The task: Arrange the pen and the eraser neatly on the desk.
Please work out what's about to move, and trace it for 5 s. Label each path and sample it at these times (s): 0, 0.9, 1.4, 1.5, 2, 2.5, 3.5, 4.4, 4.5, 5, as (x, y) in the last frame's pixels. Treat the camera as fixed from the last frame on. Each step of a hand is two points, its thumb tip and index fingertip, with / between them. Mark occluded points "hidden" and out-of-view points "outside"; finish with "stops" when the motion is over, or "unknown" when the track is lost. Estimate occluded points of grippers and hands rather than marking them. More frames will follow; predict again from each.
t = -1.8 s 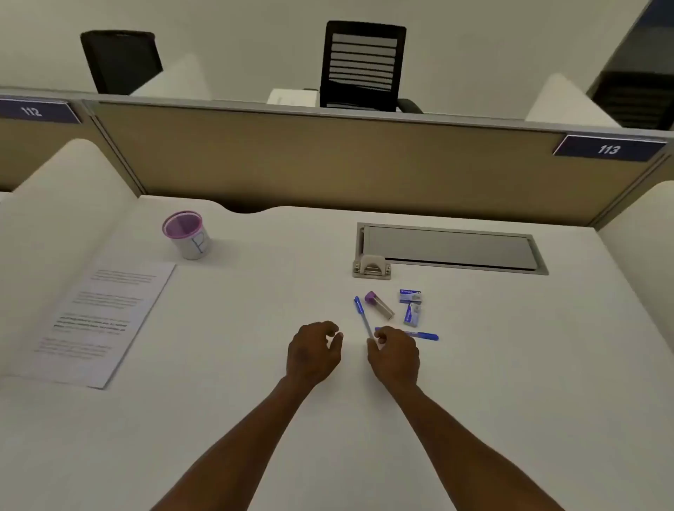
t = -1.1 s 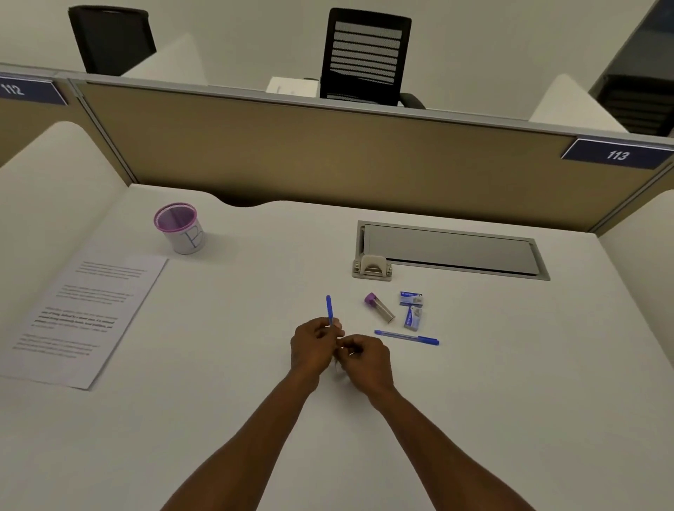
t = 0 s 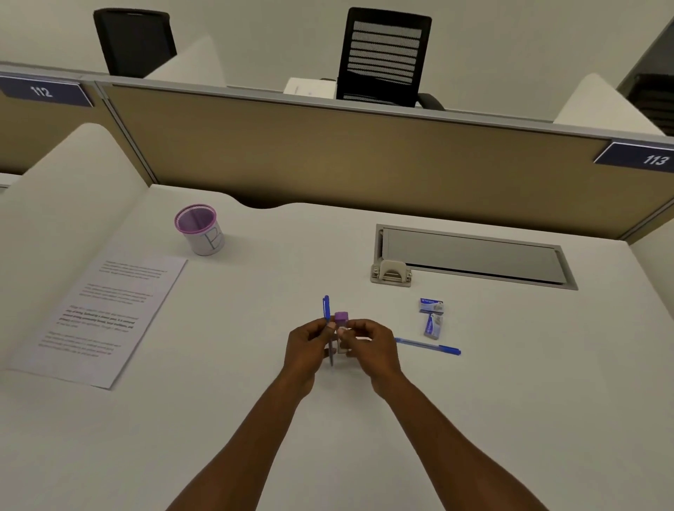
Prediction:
blue pen: (329, 331) (319, 349) (296, 333) (291, 333) (277, 298) (270, 265) (274, 251) stops
blue pen: (428, 346) (399, 338) (305, 324) (299, 324) (286, 303) (282, 259) (285, 254) stops
small clear tube with purple cap: (341, 330) (327, 341) (303, 327) (296, 326) (284, 297) (279, 256) (279, 252) stops
blue and white eraser: (433, 326) (433, 326) (433, 326) (433, 326) (433, 326) (433, 326) (433, 326) (433, 326) (428, 325) (397, 309)
left hand: (333, 326)/(339, 321) (324, 338)/(333, 334) (307, 322)/(315, 320) (305, 325)/(309, 318) (293, 295)/(292, 296) (272, 261)/(276, 261) (268, 249)/(265, 245) (366, 309)/(369, 307) (382, 324)/(385, 323) (391, 313)/(398, 312)
right hand: (340, 329)/(345, 323) (398, 336)/(395, 334) (312, 346)/(305, 341) (308, 347)/(309, 330) (294, 310)/(287, 297) (279, 263)/(281, 263) (283, 251)/(290, 249) (435, 313)/(447, 313) (424, 317)/(450, 318) (395, 311)/(403, 306)

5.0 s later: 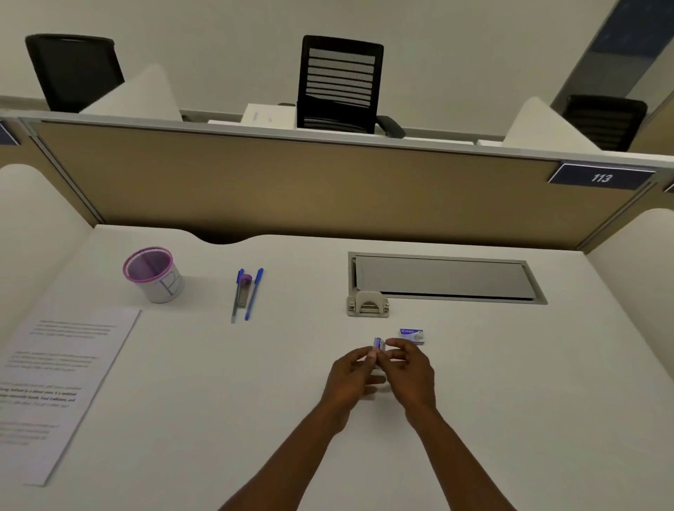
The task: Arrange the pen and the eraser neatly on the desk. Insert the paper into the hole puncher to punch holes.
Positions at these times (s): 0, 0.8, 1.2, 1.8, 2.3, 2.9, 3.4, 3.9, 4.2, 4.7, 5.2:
blue and white eraser: (378, 346) (278, 329) (263, 304) (264, 293) (257, 297) stops
blue and white eraser: (411, 336) (344, 336) (284, 302) (278, 294) (273, 294) stops
left hand: (373, 352)/(380, 350) (275, 325)/(272, 323) (262, 300)/(256, 305) (262, 291)/(254, 293) (240, 287)/(230, 281) (240, 295)/(221, 282) (233, 339)/(210, 314) (194, 394)/(145, 360) (106, 457)/(48, 423) outside outside
right hand: (377, 349)/(384, 343) (336, 328)/(346, 332) (282, 300)/(285, 291) (277, 291)/(287, 289) (268, 293)/(282, 285) (273, 293)/(290, 279) (261, 329)/(280, 286) (211, 400)/(237, 319) (116, 475)/(146, 370) outside/(41, 375) (9, 442)/(62, 362)

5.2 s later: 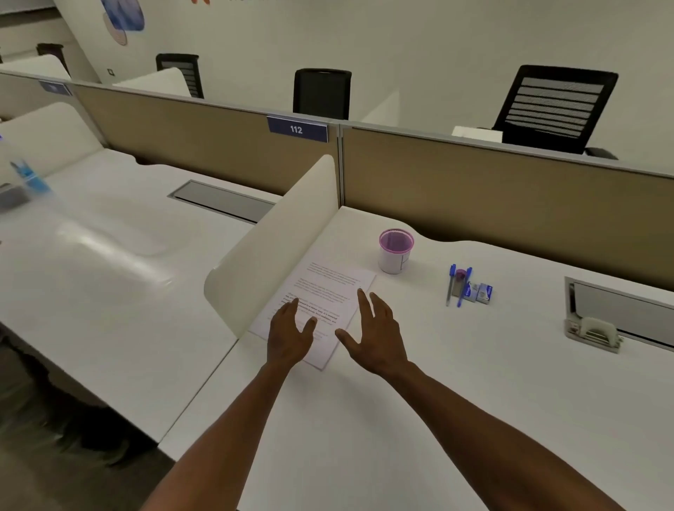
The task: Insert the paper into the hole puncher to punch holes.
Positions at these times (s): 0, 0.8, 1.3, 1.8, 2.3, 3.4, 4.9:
printed white paper sheets: (318, 306) (318, 306) (318, 306) (315, 304) (315, 302) (367, 324) (437, 369)
left hand: (313, 318)/(293, 300) (292, 304)/(276, 292) (296, 301)/(270, 289) (293, 297)/(277, 290) (279, 292)/(282, 286) (320, 314)/(325, 301) (390, 352)/(404, 342)
right hand: (336, 328)/(362, 290) (317, 354)/(330, 315) (319, 355)/(331, 320) (319, 355)/(331, 320) (321, 347)/(335, 316) (406, 337)/(404, 328) (490, 386)/(483, 374)

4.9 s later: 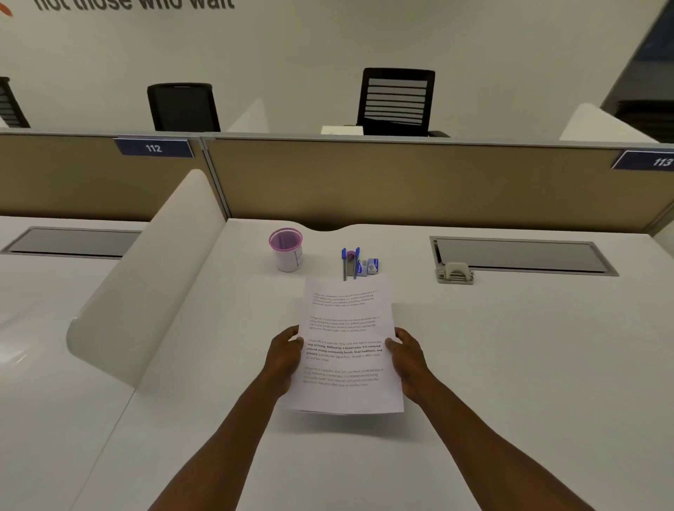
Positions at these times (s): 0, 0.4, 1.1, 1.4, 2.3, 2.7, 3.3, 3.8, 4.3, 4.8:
printed white paper sheets: (345, 343) (365, 345) (420, 332) (436, 337) (474, 333) (470, 343) (472, 349) (474, 343) stops
left hand: (299, 343)/(310, 330) (319, 339)/(328, 329) (377, 331)/(378, 316) (393, 332)/(395, 320) (422, 343)/(415, 335) (412, 329)/(405, 316) (409, 320)/(399, 317) (405, 323)/(399, 313) (410, 336)/(413, 312) (415, 337)/(407, 320)
right hand: (388, 341)/(380, 333) (403, 345)/(401, 338) (462, 335)/(458, 328) (478, 341)/(475, 330) (504, 359)/(507, 346) (535, 343)/(530, 342) (531, 337)/(523, 330) (536, 332)/(527, 326) (532, 333)/(527, 328) (531, 335)/(530, 327)

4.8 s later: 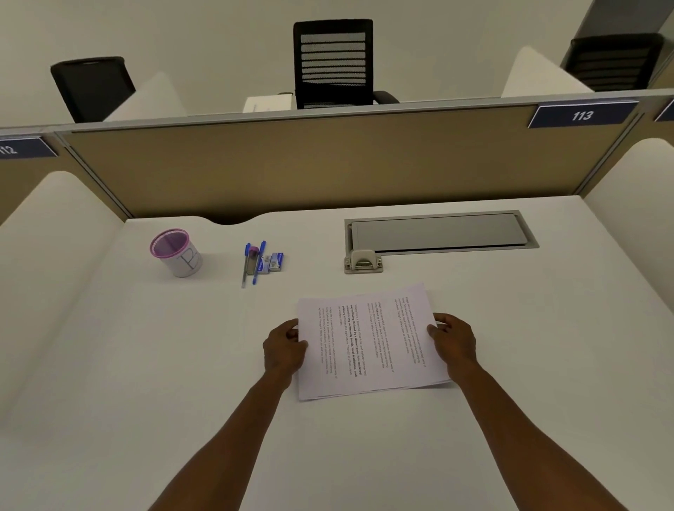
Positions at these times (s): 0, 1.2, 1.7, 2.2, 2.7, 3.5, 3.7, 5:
printed white paper sheets: (369, 341) (369, 336) (370, 337) (370, 336) (371, 325) (369, 312) stops
left hand: (304, 342)/(299, 323) (300, 328)/(296, 312) (300, 334)/(298, 318) (299, 336)/(298, 319) (300, 321)/(299, 305) (302, 308)/(300, 294) (301, 306)/(300, 292) (311, 293)/(302, 288)
right hand: (431, 326)/(431, 318) (435, 317)/(434, 308) (435, 323)/(434, 312) (434, 323)/(434, 311) (434, 313)/(433, 303) (432, 303)/(430, 293) (431, 303)/(430, 292) (428, 289)/(429, 286)

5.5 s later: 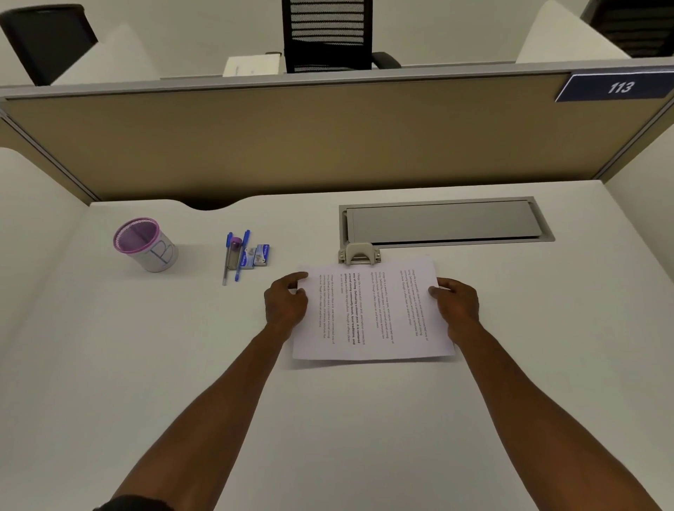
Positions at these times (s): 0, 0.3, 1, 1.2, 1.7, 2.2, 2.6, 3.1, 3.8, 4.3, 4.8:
left hand: (299, 289)/(303, 274) (306, 284)/(305, 276) (304, 285)/(306, 278) (305, 286)/(306, 277) (301, 286)/(300, 276) (314, 276)/(304, 264) (335, 280)/(333, 264) (337, 277)/(333, 259) (347, 346)/(302, 280) (341, 351)/(299, 284) (332, 313)/(289, 273)
right hand: (431, 287)/(431, 281) (432, 285)/(431, 283) (433, 285)/(434, 277) (432, 283)/(434, 276) (426, 285)/(428, 277) (422, 276)/(430, 260) (417, 274)/(418, 267) (416, 271)/(417, 260) (413, 285)/(415, 282) (421, 281)/(425, 287) (420, 279)/(422, 280)

